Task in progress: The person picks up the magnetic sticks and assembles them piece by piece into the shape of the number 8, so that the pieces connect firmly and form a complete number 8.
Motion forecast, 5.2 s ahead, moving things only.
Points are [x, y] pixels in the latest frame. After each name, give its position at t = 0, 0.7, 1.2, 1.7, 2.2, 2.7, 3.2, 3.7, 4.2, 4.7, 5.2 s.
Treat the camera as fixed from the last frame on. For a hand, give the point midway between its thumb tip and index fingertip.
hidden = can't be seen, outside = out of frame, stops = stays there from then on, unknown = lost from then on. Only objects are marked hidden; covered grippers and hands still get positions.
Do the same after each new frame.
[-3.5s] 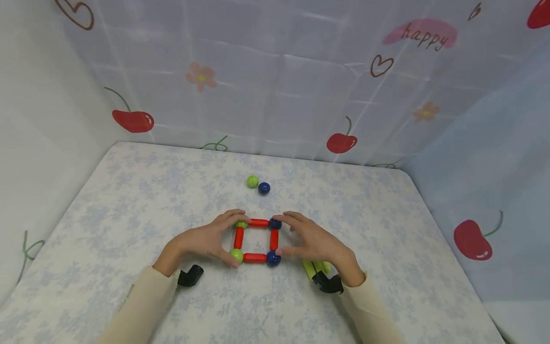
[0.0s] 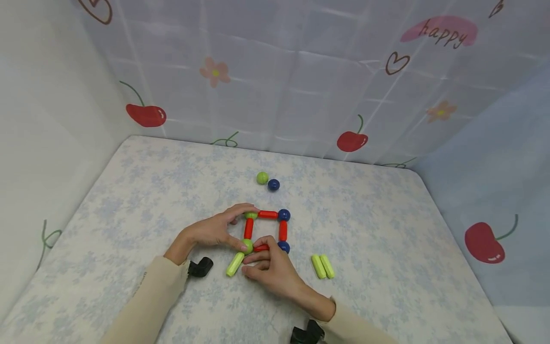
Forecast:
lime green magnetic ball: [262, 178] [262, 178] [260, 177] [249, 191] [224, 281] [223, 286] [229, 288] [237, 290] [239, 290] stops
right hand: [250, 257] [269, 186] [259, 179] [247, 195] [223, 284] [222, 290] [227, 291] [235, 292] [238, 294] [239, 281] [238, 291]

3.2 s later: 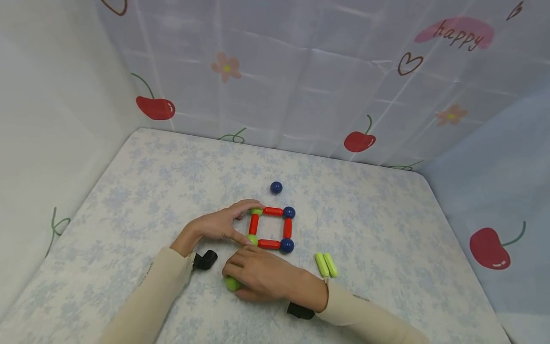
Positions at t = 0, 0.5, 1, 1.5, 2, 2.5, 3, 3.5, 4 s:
lime green magnetic ball: [233, 282] [241, 284] stops
right hand: [231, 285] [239, 286] [241, 289] [244, 276] [242, 285] [241, 284] [248, 279] [310, 254] [314, 263]

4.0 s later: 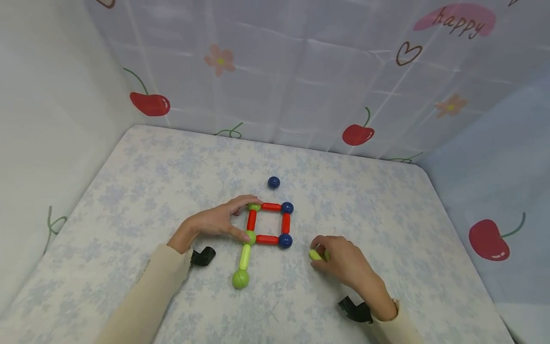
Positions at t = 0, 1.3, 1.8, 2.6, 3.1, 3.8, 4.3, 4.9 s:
lime green magnetic stick: [317, 257] [261, 282] stops
dark blue magnetic ball: [273, 183] [273, 183] [273, 183] [274, 183] [285, 190] [300, 243] [283, 286] [279, 282]
right hand: [312, 258] [255, 284] [263, 271] [276, 184] [282, 191] [296, 246] [273, 288] [269, 287]

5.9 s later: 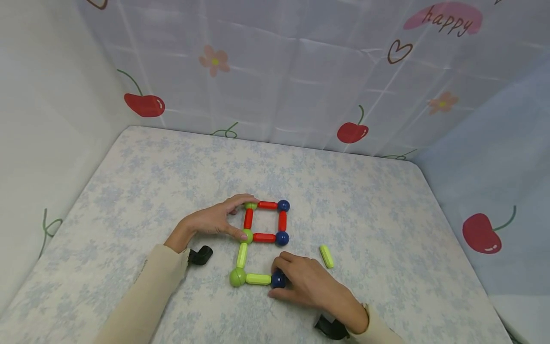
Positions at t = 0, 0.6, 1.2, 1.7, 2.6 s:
lime green magnetic stick: [242, 255] [242, 255] [242, 255] [242, 255] [247, 244]
lime green magnetic stick: [259, 279] [259, 279] [259, 279] [259, 279] [262, 266]
lime green magnetic stick: [327, 256] [327, 256] [327, 256] [283, 257] [283, 248]
lime green magnetic ball: [238, 277] [238, 277] [238, 277] [238, 277] [242, 263]
dark blue magnetic ball: [278, 280] [279, 280] [279, 280] [279, 280] [280, 267]
right hand: [273, 286] [276, 285] [322, 252] [285, 249] [288, 236]

